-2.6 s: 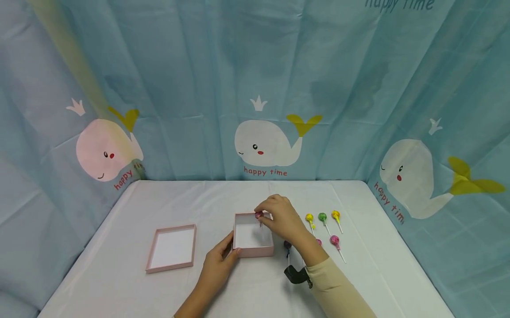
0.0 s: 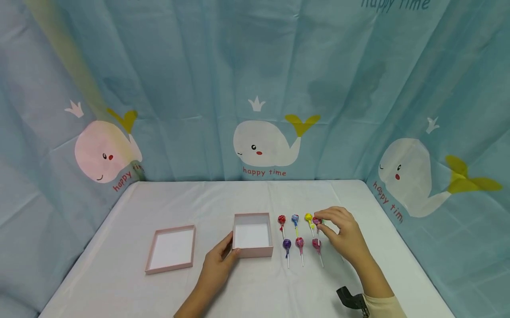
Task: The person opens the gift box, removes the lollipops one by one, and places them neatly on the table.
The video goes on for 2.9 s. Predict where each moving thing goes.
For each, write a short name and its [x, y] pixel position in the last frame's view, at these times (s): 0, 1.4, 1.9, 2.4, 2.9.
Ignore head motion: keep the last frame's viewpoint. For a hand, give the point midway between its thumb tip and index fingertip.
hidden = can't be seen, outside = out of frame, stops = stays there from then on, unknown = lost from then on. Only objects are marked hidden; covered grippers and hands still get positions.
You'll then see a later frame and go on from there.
pink lollipop: [317, 223] [348, 232] [348, 240] [346, 241] [343, 241]
right hand: [312, 223] [344, 230] [343, 239] stops

